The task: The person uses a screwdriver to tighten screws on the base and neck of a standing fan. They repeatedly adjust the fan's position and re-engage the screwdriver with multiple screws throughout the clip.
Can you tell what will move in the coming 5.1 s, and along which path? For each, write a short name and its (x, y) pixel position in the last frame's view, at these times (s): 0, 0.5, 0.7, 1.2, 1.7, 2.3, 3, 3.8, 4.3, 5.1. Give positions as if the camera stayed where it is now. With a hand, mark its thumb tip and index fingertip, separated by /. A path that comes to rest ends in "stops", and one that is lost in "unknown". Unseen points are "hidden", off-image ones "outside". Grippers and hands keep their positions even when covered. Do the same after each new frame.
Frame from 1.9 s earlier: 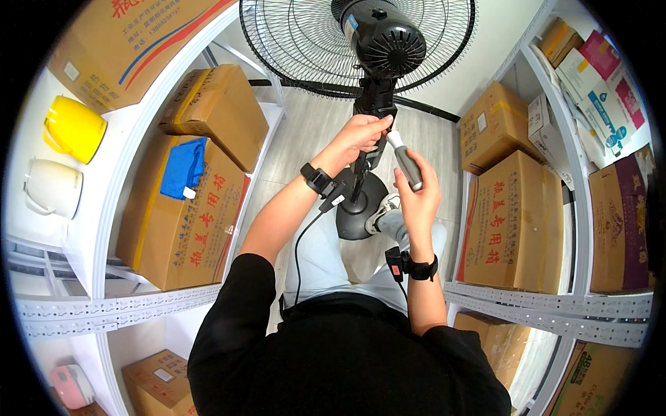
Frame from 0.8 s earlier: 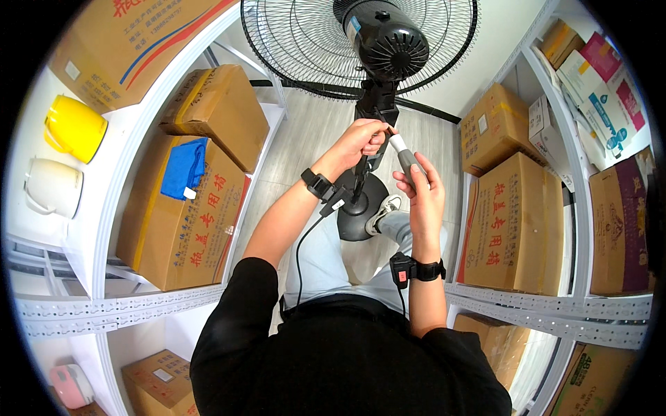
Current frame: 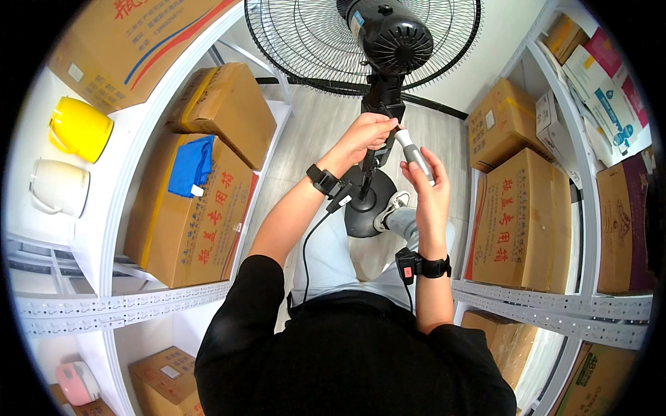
screwdriver with gray and white handle: (409, 149) (404, 149) (406, 150) (406, 150) (405, 149) (405, 152) (405, 153) (416, 172) (426, 149) (419, 146)
bunch of small silver screws: hidden hidden hidden hidden hidden hidden hidden hidden (369, 126) (390, 124)
left hand: (397, 119)/(392, 132) (397, 120)/(396, 134) (396, 121)/(398, 133) (397, 118)/(399, 130) (395, 117)/(398, 127) (394, 117)/(397, 129) (391, 120)/(398, 128) (378, 110)/(389, 118) (369, 108)/(381, 118) (397, 108)/(405, 114)
right hand: (416, 163)/(421, 150) (411, 163)/(417, 148) (411, 163)/(418, 148) (411, 163)/(420, 148) (409, 164)/(423, 146) (406, 169)/(420, 154) (411, 167)/(417, 154) (423, 187)/(430, 172) (431, 162)/(437, 149) (427, 156)/(427, 144)

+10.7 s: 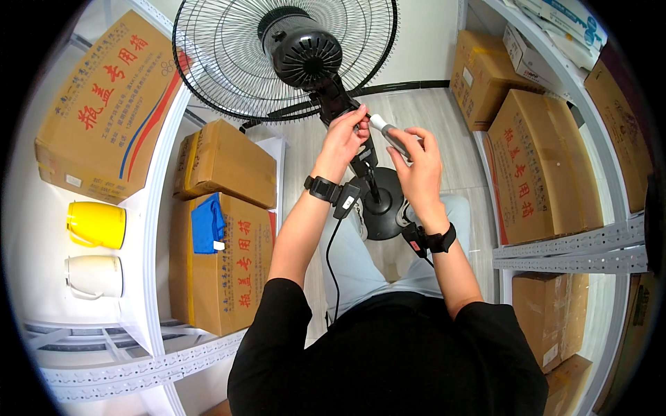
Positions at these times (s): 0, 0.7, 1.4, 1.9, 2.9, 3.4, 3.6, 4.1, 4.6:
right hand: (393, 148)/(397, 132) (390, 145)/(401, 131) (389, 145)/(401, 131) (394, 147)/(408, 133) (396, 141)/(409, 131) (393, 144)/(413, 127) (394, 145)/(412, 130) stops

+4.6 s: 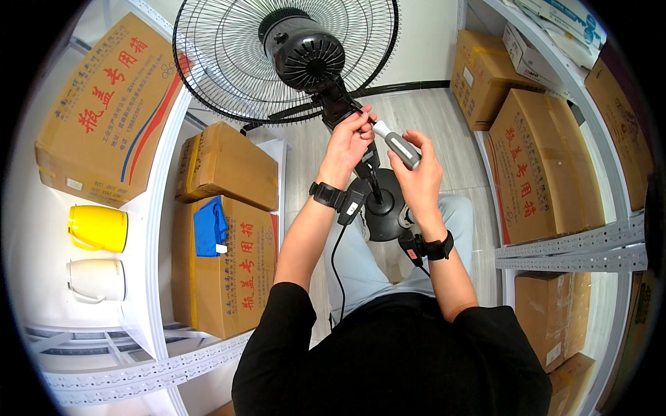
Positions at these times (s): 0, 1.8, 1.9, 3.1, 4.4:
screwdriver with gray and white handle: (388, 136) (400, 151) (402, 153) (416, 146) (417, 141)
bunch of small silver screws: hidden (355, 129) (356, 129) (404, 160) (410, 180)
left hand: (364, 112)/(369, 109) (352, 113)/(363, 110) (353, 113)/(364, 110) (392, 137)/(410, 139) (389, 150)/(408, 146)
right hand: (393, 153)/(409, 133) (407, 166)/(412, 152) (408, 168)/(414, 154) (441, 157)/(413, 153) (423, 153)/(415, 155)

